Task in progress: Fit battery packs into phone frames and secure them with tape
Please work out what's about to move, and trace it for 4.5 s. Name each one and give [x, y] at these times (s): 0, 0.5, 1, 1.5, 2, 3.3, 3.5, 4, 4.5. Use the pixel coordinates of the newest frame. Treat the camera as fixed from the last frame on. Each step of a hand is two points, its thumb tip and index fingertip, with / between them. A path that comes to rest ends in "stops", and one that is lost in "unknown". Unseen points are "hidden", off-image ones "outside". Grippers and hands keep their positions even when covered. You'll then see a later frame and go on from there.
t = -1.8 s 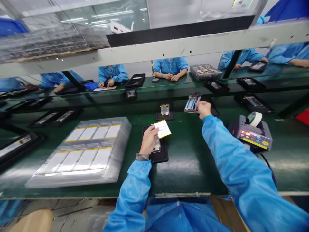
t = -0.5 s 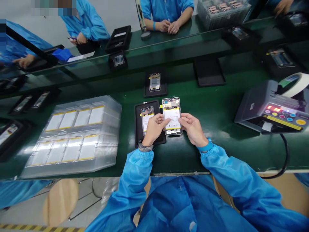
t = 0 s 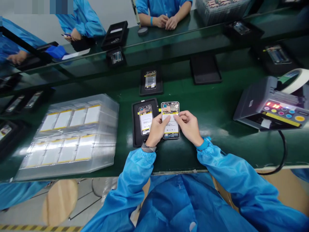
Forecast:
white battery pack with yellow edges: [170, 123] [172, 127] [172, 128] [173, 129] [174, 128] [177, 126] stops
open phone frame: [170, 120] [172, 124] [172, 124] [173, 125] [174, 124] [176, 124] stops
small piece of white tape: [266, 123] [266, 123] [266, 123] [266, 123] [266, 123] [265, 126] [214, 133] [184, 135] [184, 136]
left hand: [172, 117]/[172, 116] [175, 116]/[173, 120] [175, 117]/[173, 121] [175, 118]/[174, 122] [176, 118]/[174, 122] [180, 126]/[179, 120] stops
right hand: [174, 117]/[177, 119] [174, 117]/[177, 120] [175, 118]/[176, 118] [175, 119]/[177, 119] [175, 117]/[177, 119] [263, 127]/[265, 131] [220, 135]/[220, 136] [185, 136]/[189, 139] [183, 135]/[189, 139]

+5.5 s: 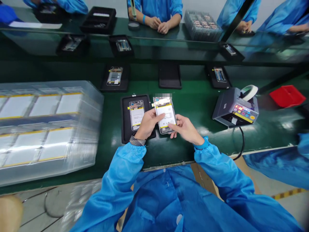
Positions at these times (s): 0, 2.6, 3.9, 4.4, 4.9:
white battery pack with yellow edges: [166, 116] [161, 71] stops
open phone frame: [165, 114] [162, 70] stops
white battery pack with yellow edges: hidden outside [162, 113] stops
open phone frame: [220, 75] hidden [163, 110] stops
left hand: [167, 115]/[166, 110] [14, 73]/outside [164, 113]/[157, 108] [162, 112]/[156, 107] [161, 112]/[154, 105]

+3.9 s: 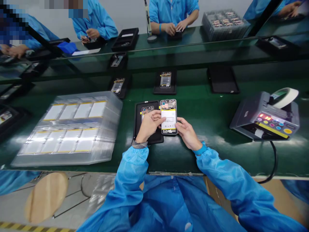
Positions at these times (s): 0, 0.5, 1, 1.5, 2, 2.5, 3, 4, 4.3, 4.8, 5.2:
white battery pack with yellow edges: [168, 119] [169, 119] [169, 119] [172, 123] [173, 129] [174, 131] stops
open phone frame: [168, 117] [169, 117] [169, 117] [172, 121] [173, 126] [175, 127] stops
left hand: [169, 120]/[164, 114] [168, 118]/[163, 113] [167, 118]/[162, 112] [171, 121]/[167, 119] [175, 119]/[174, 120] [178, 121]/[176, 122] stops
right hand: [175, 124]/[174, 120] [175, 125]/[174, 119] [176, 125]/[174, 119] [177, 123]/[178, 122] [177, 121]/[178, 124] [179, 120]/[176, 121] stops

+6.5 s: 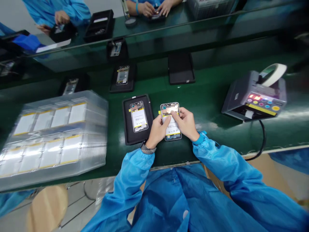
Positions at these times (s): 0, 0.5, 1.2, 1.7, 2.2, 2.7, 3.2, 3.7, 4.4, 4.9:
small piece of white tape: [249, 114] [249, 114] [248, 114] [247, 115] [191, 128] [178, 127] [178, 127] [178, 127] [178, 127] hidden
left hand: [172, 116]/[171, 116] [179, 127]/[177, 114] [175, 123]/[170, 114] [173, 121]/[169, 113] stops
right hand: [170, 112]/[172, 114] [189, 110]/[189, 115] [252, 113]/[251, 120] [246, 115]/[248, 118] [193, 130]/[197, 132] [176, 130]/[184, 132] [177, 129]/[184, 132] [176, 129]/[183, 132] [178, 126]/[183, 126] [173, 124]/[178, 126]

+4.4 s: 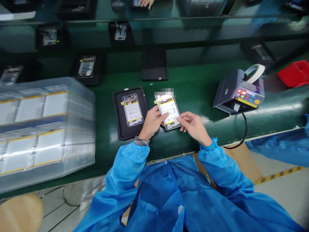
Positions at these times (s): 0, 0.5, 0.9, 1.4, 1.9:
white battery pack with yellow edges: [169, 112] [169, 113] [164, 110] [163, 102] [149, 67]
open phone frame: [168, 110] [168, 111] [163, 108] [162, 101] [149, 64]
left hand: [173, 114]/[168, 107] [172, 113]/[168, 106] [167, 111]/[163, 104] [167, 104]/[160, 96] [154, 67]/[146, 65]
right hand: [176, 118]/[180, 118] [172, 116]/[176, 118] [166, 115]/[172, 115] [166, 114]/[169, 109] [169, 102]/[169, 102]

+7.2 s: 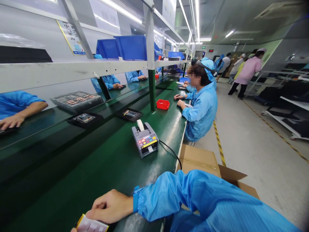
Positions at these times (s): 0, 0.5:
right hand: [85, 221]/[92, 220] [76, 227]/[90, 215]

